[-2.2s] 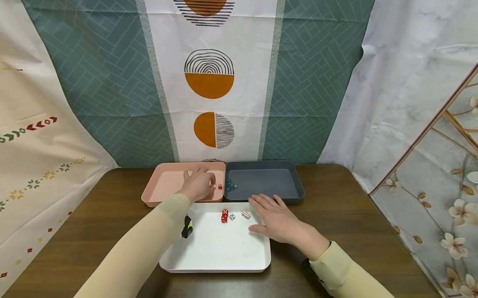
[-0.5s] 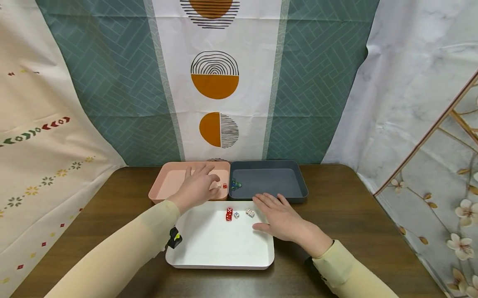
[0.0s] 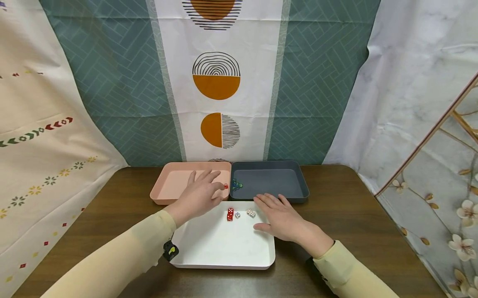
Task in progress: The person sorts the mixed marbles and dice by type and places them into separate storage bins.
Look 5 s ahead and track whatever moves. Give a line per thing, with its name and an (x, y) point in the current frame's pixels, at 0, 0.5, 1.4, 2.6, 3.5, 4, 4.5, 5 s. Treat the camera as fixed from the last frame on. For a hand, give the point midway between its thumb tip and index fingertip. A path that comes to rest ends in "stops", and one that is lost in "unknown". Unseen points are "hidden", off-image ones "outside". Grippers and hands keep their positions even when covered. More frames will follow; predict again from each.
left hand: (220, 195) (222, 207) (227, 217) (228, 222) (225, 224) (224, 224) (224, 223) (219, 215)

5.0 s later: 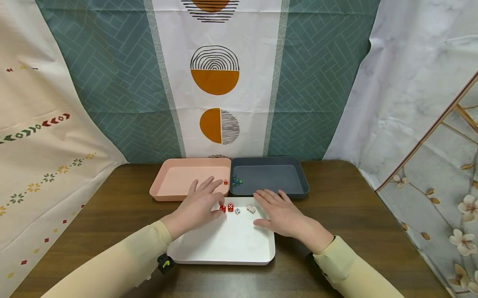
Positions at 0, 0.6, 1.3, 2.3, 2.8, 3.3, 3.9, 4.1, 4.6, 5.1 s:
red die with white pips: (223, 209) (215, 199) (210, 185) (210, 177) (209, 178) (212, 179) stops
left hand: (219, 212) (212, 202) (206, 189) (205, 180) (206, 180) (208, 182) (210, 184) (210, 184) (210, 181) (208, 179)

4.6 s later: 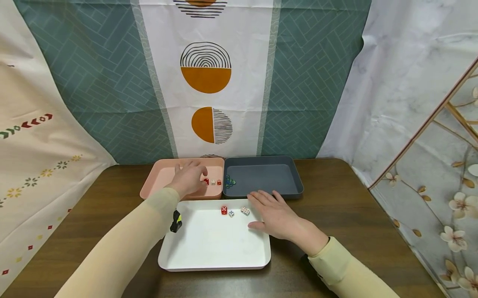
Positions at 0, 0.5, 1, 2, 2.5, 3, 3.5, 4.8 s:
left hand: (203, 182) (200, 180) (203, 183) (215, 200) (218, 208) (221, 213) (222, 214) (220, 221)

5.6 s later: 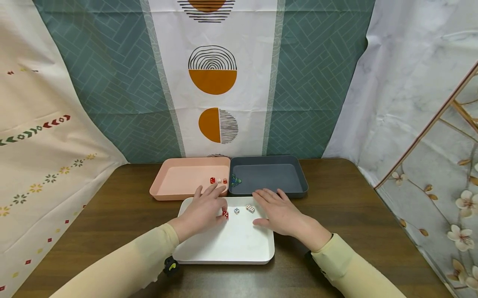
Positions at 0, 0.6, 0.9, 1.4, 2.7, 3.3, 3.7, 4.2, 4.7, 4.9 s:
red die with white pips: (226, 214) (221, 206) (217, 202) (210, 193) (200, 177) (198, 175) (201, 176) (203, 179) stops
left hand: (221, 217) (217, 210) (214, 206) (207, 197) (195, 178) (195, 175) (197, 177) (199, 180) stops

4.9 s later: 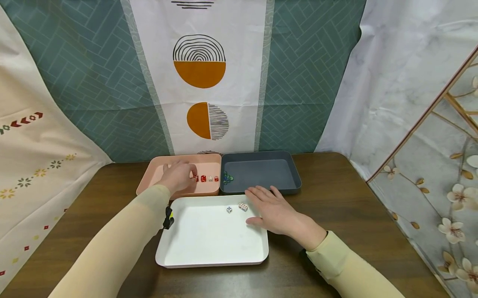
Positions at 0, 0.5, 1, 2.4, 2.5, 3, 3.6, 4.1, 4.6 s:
left hand: (192, 180) (192, 180) (192, 176) (208, 183) (209, 185) (218, 194) (225, 202) (226, 209) (228, 210)

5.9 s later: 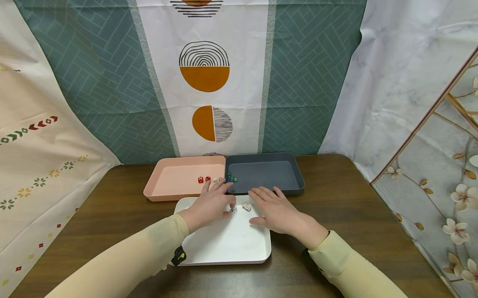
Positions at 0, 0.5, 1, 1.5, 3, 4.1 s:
white die with dark pips: (232, 210) (232, 210) (231, 210) (227, 202) (190, 179) (192, 178)

